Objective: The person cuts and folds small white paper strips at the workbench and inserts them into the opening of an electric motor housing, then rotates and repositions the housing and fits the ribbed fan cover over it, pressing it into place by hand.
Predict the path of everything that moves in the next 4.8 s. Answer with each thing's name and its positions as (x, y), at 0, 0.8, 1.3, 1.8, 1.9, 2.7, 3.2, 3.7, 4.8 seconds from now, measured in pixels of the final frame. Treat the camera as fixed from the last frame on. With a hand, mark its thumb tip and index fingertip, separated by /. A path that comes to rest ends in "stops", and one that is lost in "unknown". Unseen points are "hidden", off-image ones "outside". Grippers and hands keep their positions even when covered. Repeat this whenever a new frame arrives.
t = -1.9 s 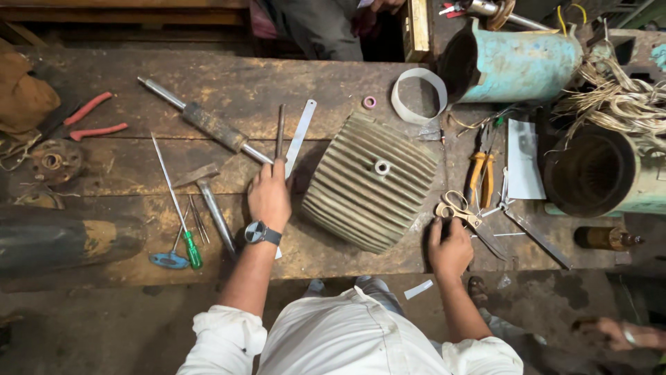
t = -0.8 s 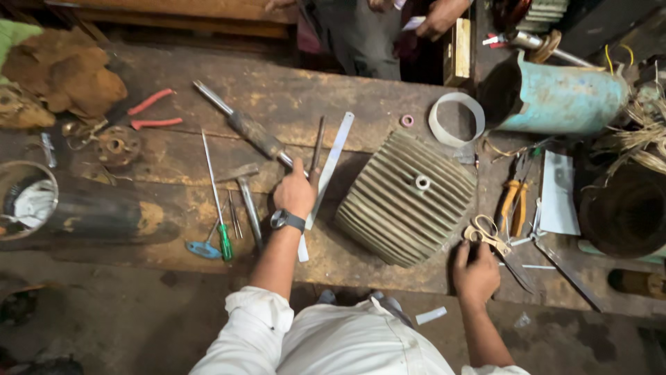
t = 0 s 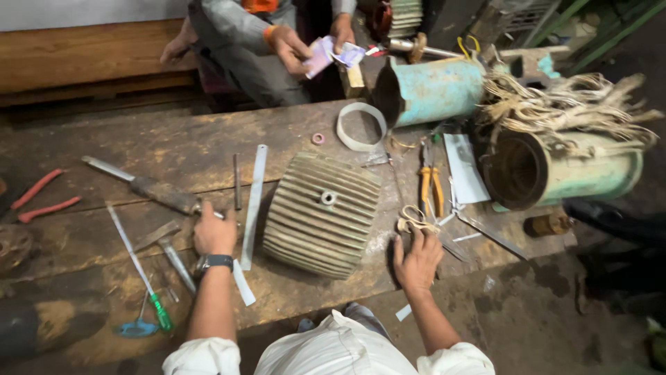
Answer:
ribbed motor housing: (322, 214) (322, 214) (322, 214) (322, 214) (322, 214) (343, 219) (341, 217) stops
steel rotor shaft: (162, 192) (103, 233) (106, 247) (108, 248) stops
left hand: (234, 203)/(213, 199) (131, 281)/(106, 276) (137, 291)/(106, 297) (191, 249)/(165, 245) (213, 233)/(194, 228) (272, 209)/(267, 210) (276, 216)/(267, 222) (268, 221)/(267, 234) (269, 224)/(254, 228)
right hand: (396, 235)/(415, 221) (394, 229)/(414, 220) (397, 236)/(413, 224) (408, 242)/(418, 232) (412, 246)/(421, 234) (395, 232)/(389, 220) (360, 232)/(357, 220) (356, 229)/(357, 220) (365, 242)/(358, 229)

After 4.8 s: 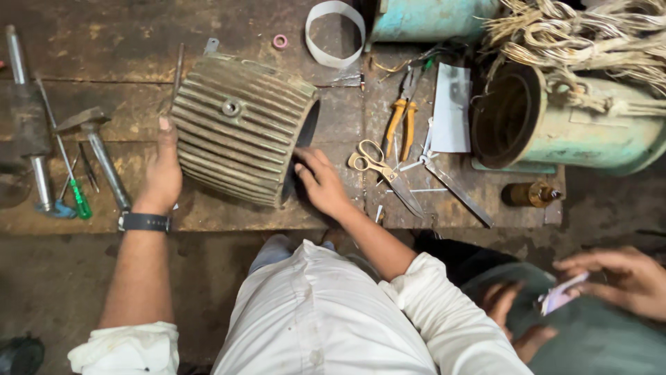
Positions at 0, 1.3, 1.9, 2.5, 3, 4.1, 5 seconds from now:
ribbed motor housing: (243, 128) (214, 132) (215, 128) (215, 128) (215, 128) (235, 130) (240, 128)
steel ruler: (211, 46) (211, 46) (171, 102) (160, 76) (125, 110) (139, 131) (139, 131)
short dark metal rod: (178, 71) (178, 71) (178, 71) (151, 93) (128, 112) (136, 114) (136, 114)
white paper sheet: (452, 108) (452, 108) (452, 108) (452, 108) (452, 108) (452, 108) (444, 61)
short white paper strip: (158, 190) (158, 190) (158, 190) (158, 190) (147, 207) (150, 195) (150, 195)
left hand: (167, 120)/(174, 128) (172, 149)/(194, 160) (153, 167)/(155, 155) (177, 97)/(164, 70) (153, 146)/(135, 119) (187, 161)/(190, 138) (182, 159)/(176, 142)
right hand: (301, 169)/(298, 154) (283, 201)/(283, 199) (328, 216)/(328, 202) (313, 225)/(312, 212) (336, 251)/(332, 237) (347, 136)/(368, 108) (445, 90)/(448, 82)

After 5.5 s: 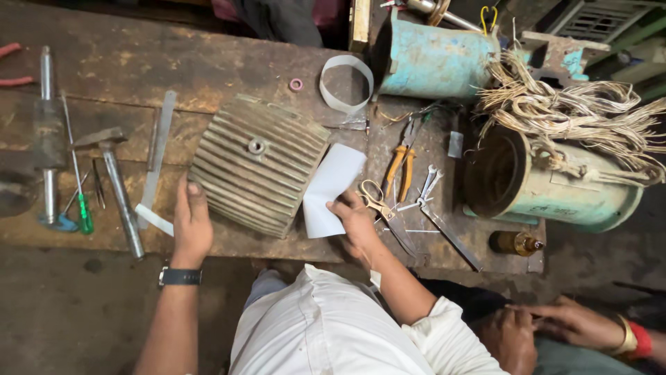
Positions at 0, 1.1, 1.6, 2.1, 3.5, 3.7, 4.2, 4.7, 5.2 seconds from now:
steel ruler: (156, 158) (156, 158) (156, 158) (156, 158) (143, 132) (141, 130) (136, 139) (144, 142) (144, 142)
white paper sheet: (329, 187) (360, 208) (325, 181) hidden hidden hidden hidden hidden hidden
left hand: (195, 184)/(186, 167) (326, 237)/(309, 210) (261, 245)/(258, 232) (238, 247)/(236, 243) (165, 163)/(161, 142) (164, 166)/(156, 148) (169, 185)/(158, 167) (166, 208)/(156, 192) (177, 190)/(157, 170)
right hand: (327, 203)/(328, 180) (410, 197)/(365, 178) (318, 182)/(314, 182) (311, 163)/(315, 154) (328, 255)/(345, 245) (322, 265)/(334, 253) (326, 254)/(340, 237) (358, 198)/(375, 176) (353, 240)/(372, 219)

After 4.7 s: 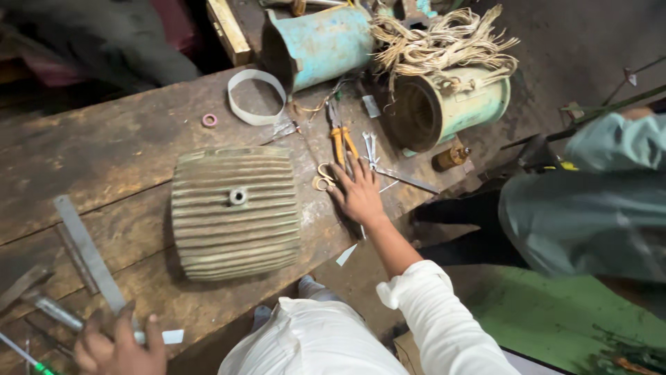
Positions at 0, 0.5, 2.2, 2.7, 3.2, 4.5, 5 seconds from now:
left hand: (155, 307)/(132, 298) (165, 280)/(127, 275) unknown
right hand: (329, 187)/(332, 161) (349, 224)/(355, 197) (430, 127)/(461, 101) (406, 159)/(442, 149) (476, 161)/(483, 145) (453, 69)/(429, 18) (450, 65)/(428, 21)

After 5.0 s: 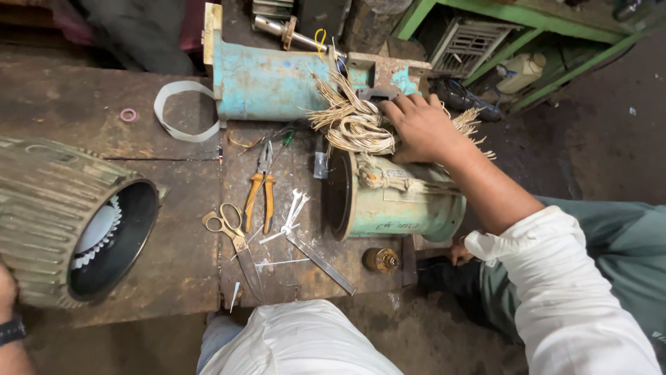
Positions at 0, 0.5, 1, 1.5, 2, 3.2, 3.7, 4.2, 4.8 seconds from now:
ribbed motor housing: hidden (66, 221) (26, 222) (16, 207) (8, 201) outside (34, 233) stops
bundle of beige cords: (385, 125) (400, 78) (370, 3) outside (291, 21) (303, 39) stops
flat metal file: (322, 265) (322, 265) (322, 265) (322, 265) (322, 265) (322, 265) (322, 265) (322, 265) (306, 257)
right hand: (400, 160)/(385, 103) (424, 124)/(426, 64) (407, 50)/outside (319, 37)/outside (325, 31)/(327, 10) (158, 290)/(141, 356) outside (312, 362)/(322, 360) (314, 277)/(324, 258)

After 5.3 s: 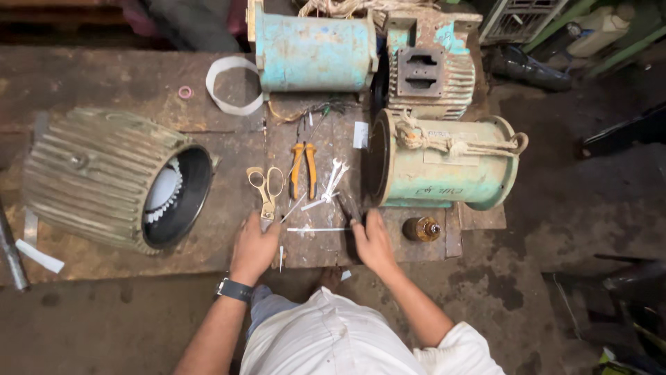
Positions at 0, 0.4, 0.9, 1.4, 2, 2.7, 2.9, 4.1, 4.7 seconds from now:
brass-handled scissors: (267, 206) (303, 147) (308, 147) (253, 182) (270, 212) (123, 212) outside (42, 171) (38, 176)
orange-handled pliers: (303, 156) (308, 159) (280, 177) (266, 205) (274, 227) (194, 204) (87, 228) (47, 176) (51, 185)
small green screwdriver: (325, 110) (325, 110) (334, 122) (292, 136) (293, 152) (60, 107) outside (45, 108) (27, 104)
flat metal file: (348, 210) (325, 193) (328, 205) (320, 212) (317, 216) (135, 235) outside (57, 200) hidden
small silver wrenches: (334, 180) (343, 178) (355, 190) (322, 200) hidden hidden hidden hidden hidden
left hand: (280, 220)/(263, 216) (322, 159)/(293, 149) (299, 158)/(296, 143) (285, 207)/(267, 186) (285, 221)/(287, 219) (177, 228)/(195, 209) (48, 261)/(79, 232) (70, 170)/(9, 166) (77, 182)/(48, 156)
right hand: (351, 219)/(364, 208) (323, 198)/(334, 185) (336, 216)/(347, 201) (339, 222)/(342, 201) (332, 225)/(336, 216) (180, 275)/(170, 245) (80, 324)/(41, 272) (253, 281)/(267, 252) (256, 187)/(270, 164)

